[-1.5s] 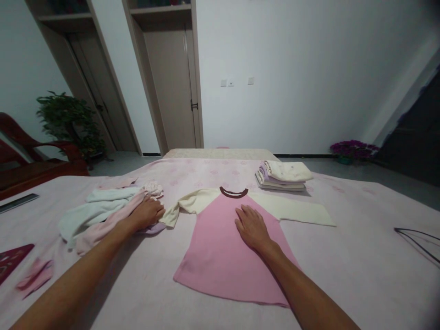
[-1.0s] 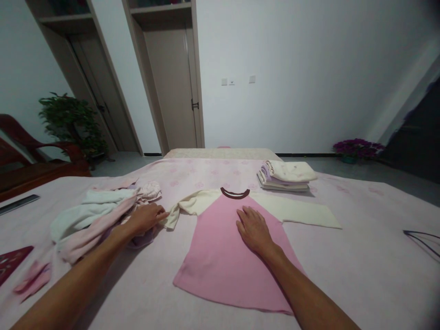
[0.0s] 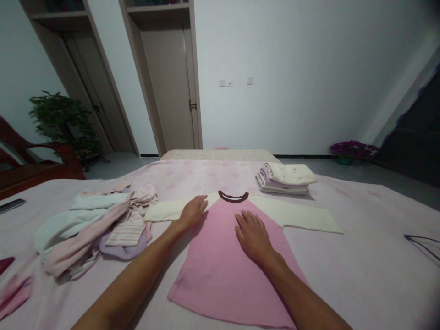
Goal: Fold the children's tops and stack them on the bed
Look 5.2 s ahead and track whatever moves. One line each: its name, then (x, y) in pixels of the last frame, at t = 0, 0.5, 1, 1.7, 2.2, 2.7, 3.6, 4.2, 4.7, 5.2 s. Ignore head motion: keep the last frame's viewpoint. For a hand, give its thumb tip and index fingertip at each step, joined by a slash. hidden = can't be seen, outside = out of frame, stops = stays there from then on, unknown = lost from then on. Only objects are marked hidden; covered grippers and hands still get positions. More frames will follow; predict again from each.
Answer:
left hand: (204, 203)/(205, 198) (196, 211)/(193, 201) (188, 208)/(189, 208) (185, 213)/(181, 216) (157, 207)/(149, 205) (157, 200)/(152, 199) (226, 203)/(221, 195) (227, 204)/(220, 193) (226, 204)/(220, 194) (213, 215)/(214, 205)
right hand: (239, 228)/(237, 216) (238, 228)/(237, 216) (238, 227)/(237, 216) (238, 227)/(237, 217) (238, 227)/(237, 217) (238, 228)/(236, 217) (238, 228)/(236, 216) (250, 205)/(252, 197) (298, 212)/(299, 203) (289, 219)/(288, 208)

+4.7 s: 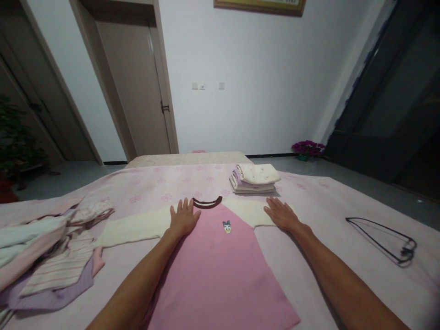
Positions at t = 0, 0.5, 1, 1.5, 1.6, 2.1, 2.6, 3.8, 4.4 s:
heap of unfolded pastel clothes: (40, 258) (40, 258) (40, 258) (40, 258) (40, 258) (6, 272) stops
left hand: (199, 210)/(192, 200) (184, 225)/(186, 214) (153, 306)/(164, 263) (145, 295)/(157, 273) (139, 274)/(150, 252) (72, 262)/(88, 249) (154, 236)/(156, 223) (114, 223)/(110, 223) (104, 227)/(101, 217)
right hand: (267, 208)/(268, 200) (259, 218)/(257, 207) (219, 262)/(216, 239) stops

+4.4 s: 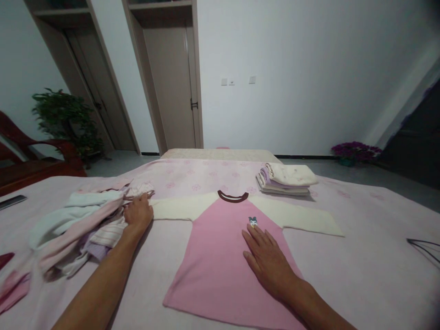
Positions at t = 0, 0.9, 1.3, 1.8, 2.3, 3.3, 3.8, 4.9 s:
left hand: (150, 204)/(147, 196) (185, 206)/(184, 198) (172, 204)/(168, 198) (225, 204)/(221, 196) (215, 205)/(210, 197) (208, 273)/(220, 252) (208, 293)/(224, 275) (207, 290)/(220, 273)
right hand: (247, 252)/(243, 234) (247, 253)/(243, 233) (247, 254)/(243, 234) (250, 211)/(250, 201) (280, 211)/(284, 203) (274, 280)/(272, 251) (287, 266)/(278, 246) (290, 260)/(284, 244)

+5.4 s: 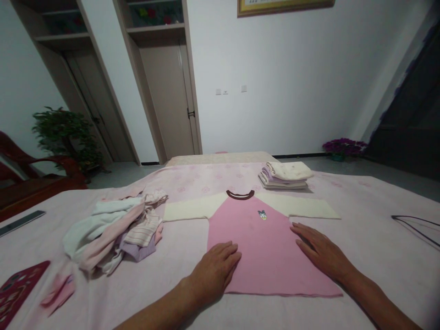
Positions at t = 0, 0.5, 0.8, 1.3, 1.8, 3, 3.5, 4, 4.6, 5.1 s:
left hand: (233, 268)/(243, 255) (233, 267)/(243, 255) (233, 268)/(243, 256) (233, 267)/(243, 255) (236, 281)/(248, 257) unknown
right hand: (297, 241)/(292, 229) (298, 241)/(292, 230) (298, 241)/(292, 229) (298, 241)/(292, 229) (299, 243)/(292, 230) (253, 207)/(255, 199) (245, 221)/(243, 211) (210, 279)/(203, 247) (199, 289)/(197, 273) (201, 291)/(213, 288)

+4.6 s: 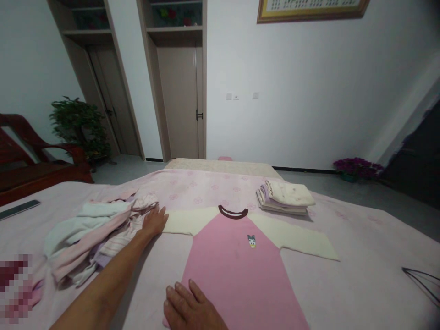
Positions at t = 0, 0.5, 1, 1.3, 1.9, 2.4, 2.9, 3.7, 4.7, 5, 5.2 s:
pink top with cream sleeves: (231, 265) (231, 265) (232, 265) (232, 264) (233, 265) (234, 267) (237, 267) (243, 267) stops
left hand: (166, 215)/(164, 209) (162, 218)/(158, 211) (159, 215)/(153, 212) (159, 215)/(157, 214) (210, 244)/(214, 234) (183, 285)/(178, 283) (190, 282)/(189, 283) (217, 251)/(217, 252) (214, 237)/(215, 232) outside outside
right hand: (164, 324)/(166, 304) (166, 326)/(180, 325) unknown

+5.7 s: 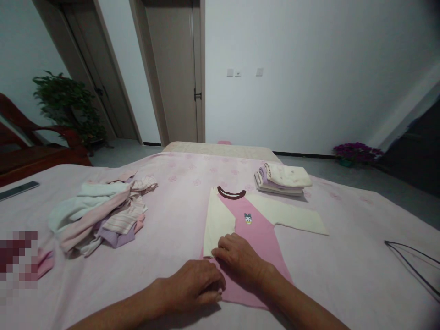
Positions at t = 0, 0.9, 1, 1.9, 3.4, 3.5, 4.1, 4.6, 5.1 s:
left hand: (217, 301)/(223, 295) (208, 215)/(211, 207) (206, 203)/(207, 197) (215, 192)/(214, 188) (223, 199)/(220, 192) (226, 204)/(220, 193) (236, 234)/(236, 216) (236, 241)/(236, 222) (244, 221)/(244, 210)
right hand: (219, 260)/(219, 261) (222, 203)/(219, 201) (222, 204)/(220, 203) (226, 252)/(219, 246) (213, 276)/(210, 242) (212, 282)/(209, 245) (273, 233)/(267, 222) (316, 220)/(322, 221) (272, 202)/(271, 196)

